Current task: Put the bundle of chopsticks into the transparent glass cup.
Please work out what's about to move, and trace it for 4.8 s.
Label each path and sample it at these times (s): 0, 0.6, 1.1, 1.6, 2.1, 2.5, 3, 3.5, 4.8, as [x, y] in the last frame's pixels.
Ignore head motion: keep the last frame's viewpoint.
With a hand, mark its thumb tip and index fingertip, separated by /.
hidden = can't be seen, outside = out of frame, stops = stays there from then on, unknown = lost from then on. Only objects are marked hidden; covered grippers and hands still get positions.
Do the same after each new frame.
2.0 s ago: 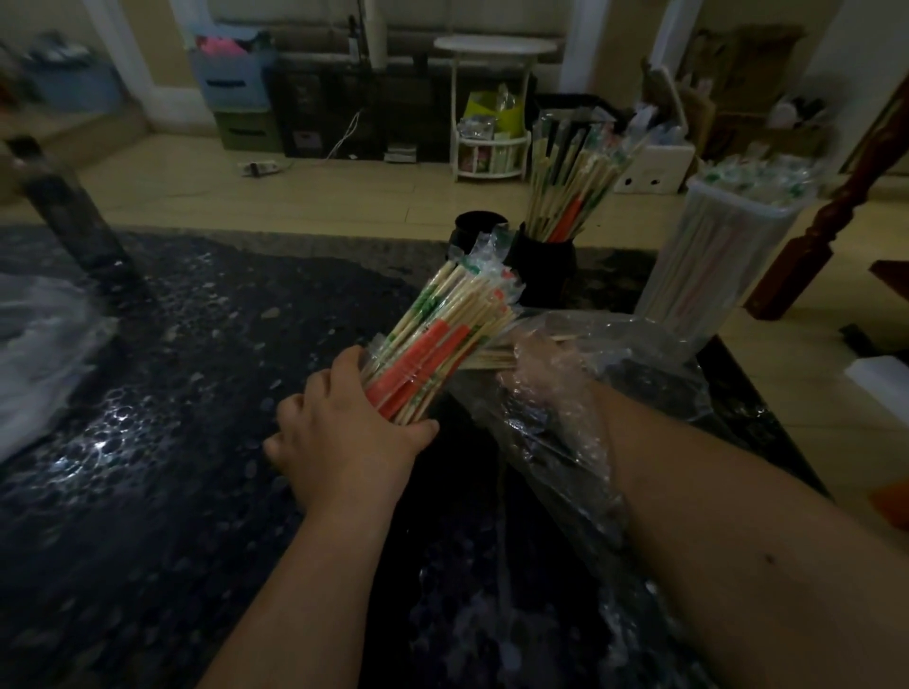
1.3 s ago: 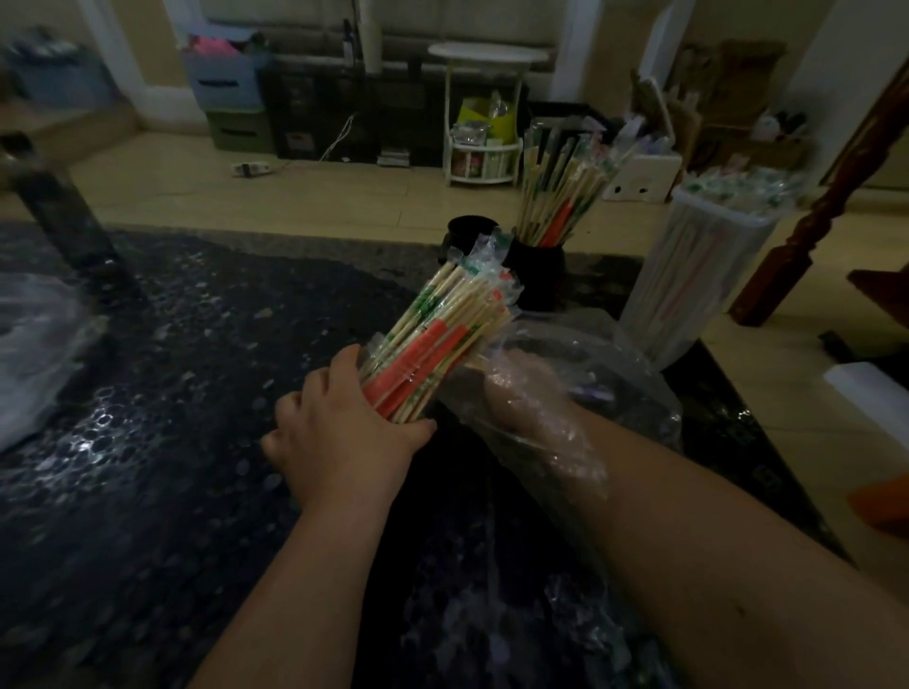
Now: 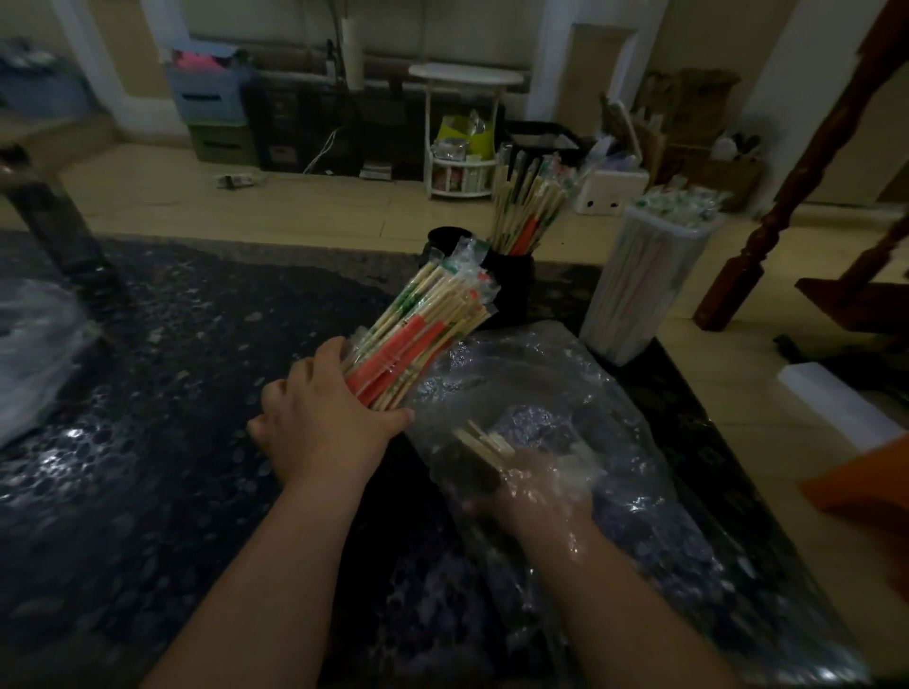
clear glass cup of wrapped chopsticks: [369, 375] [361, 374] [365, 381] [357, 433] [335, 444] [343, 440] [345, 441] [360, 438] [386, 444]
small bundle of wooden chopsticks: hidden hidden [496, 466] [515, 544] [550, 566] [544, 458] [620, 394] [592, 380] [544, 404]
clear plastic packaging bag: hidden hidden [537, 438] [528, 485] [495, 518] stops
left hand: [411, 408]/[337, 337] [404, 410]/[324, 336] [412, 416]/[331, 338] [409, 478]/[325, 380] [385, 492]/[299, 392] [383, 491]/[305, 386] [372, 483]/[314, 383] [384, 478]/[341, 368] [413, 489]/[377, 374]

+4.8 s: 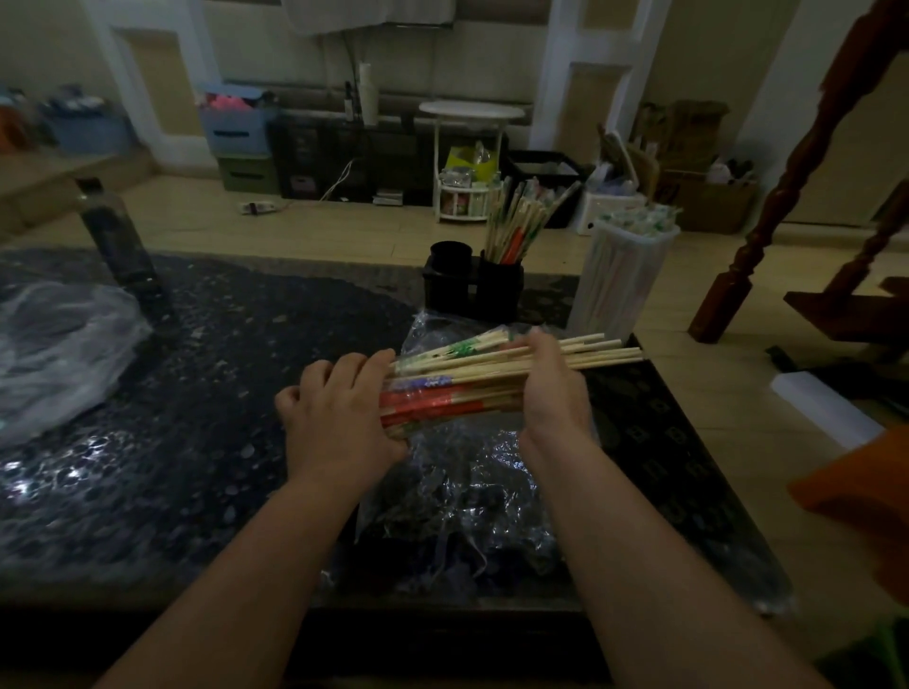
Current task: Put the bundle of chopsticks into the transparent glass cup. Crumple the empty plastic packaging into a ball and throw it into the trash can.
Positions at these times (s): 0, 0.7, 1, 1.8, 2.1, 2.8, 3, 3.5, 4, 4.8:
clear glass cup of wrapped chopsticks: [389, 399] [393, 397] [395, 397] [393, 401] [393, 398] [377, 380] [369, 358] [371, 317] [373, 302] [374, 312]
small bundle of wooden chopsticks: [511, 365] [507, 371] [499, 372] [466, 372] [441, 372] [419, 345] hidden hidden hidden hidden
left hand: [411, 436]/[383, 344] [414, 439]/[387, 347] [417, 436]/[390, 345] [422, 436]/[386, 347] [420, 431]/[381, 345] [411, 416]/[360, 340] [408, 388]/[352, 335] [406, 332]/[349, 305] [401, 313]/[353, 291] [392, 344]/[374, 340]
right hand: [517, 334]/[499, 345] [491, 341]/[503, 344] [501, 347]/[493, 350] [507, 325]/[577, 312] [505, 331]/[494, 314] [521, 327]/[514, 304] [523, 338]/[519, 313] [514, 346]/[517, 322] [493, 320]/[496, 305] [510, 333]/[508, 324]

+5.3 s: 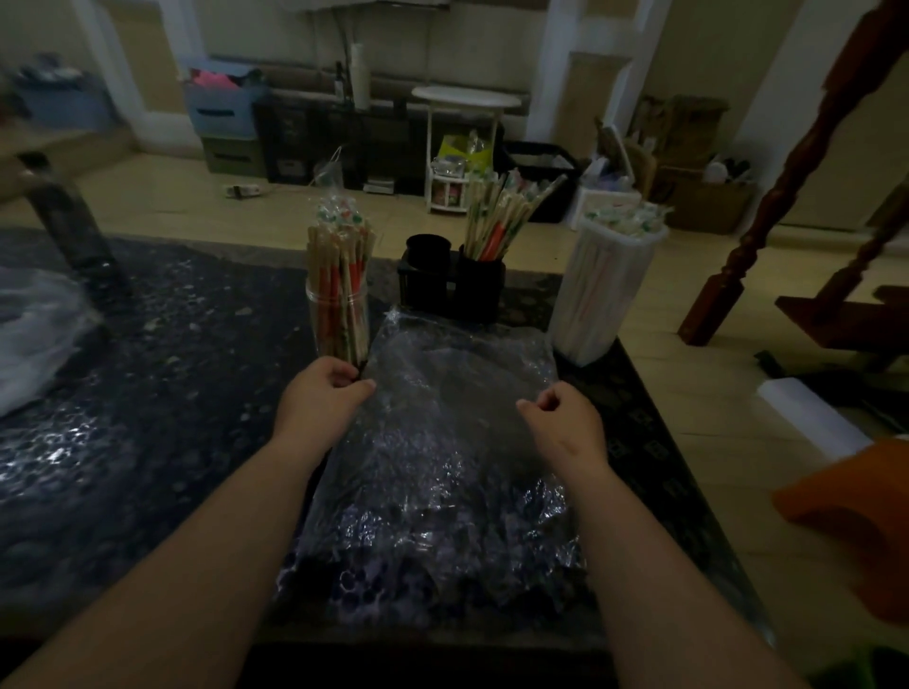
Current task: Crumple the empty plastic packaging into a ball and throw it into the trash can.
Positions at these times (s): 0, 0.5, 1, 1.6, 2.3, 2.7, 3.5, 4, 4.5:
clear plastic packaging bag: [447, 452] [452, 453] [452, 458] [439, 419] [493, 376] [491, 331] [423, 318] [470, 321] [441, 309]
left hand: [372, 376]/[359, 374] [350, 411]/[363, 403] [364, 431]/[388, 406] [372, 394]/[373, 392] [424, 395]/[422, 399] [426, 376]/[417, 297] [390, 311]/[401, 319] [464, 364]/[479, 331] [436, 358]/[453, 329]
right hand: [521, 398]/[540, 413] [550, 433]/[554, 442] [537, 457]/[519, 449] [507, 435]/[510, 440] [489, 423]/[490, 438] [486, 364]/[471, 384] [431, 357]/[447, 343] [476, 355]/[476, 353] [446, 380]/[458, 349]

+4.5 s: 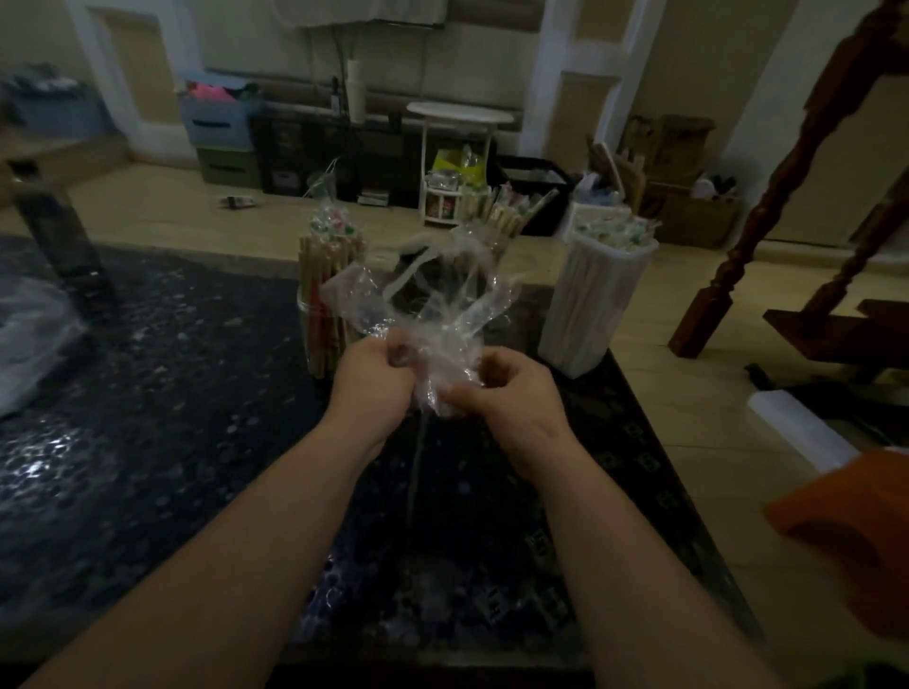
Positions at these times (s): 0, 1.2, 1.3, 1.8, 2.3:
clear plastic packaging bag: [433, 320] [768, 365] [839, 400] outside outside
left hand: [427, 369]/[444, 340] [667, 406]/[684, 373] [719, 431]/[748, 403] outside outside
right hand: [437, 391]/[449, 360] [792, 439]/[826, 446] [853, 484]/[883, 493] outside outside

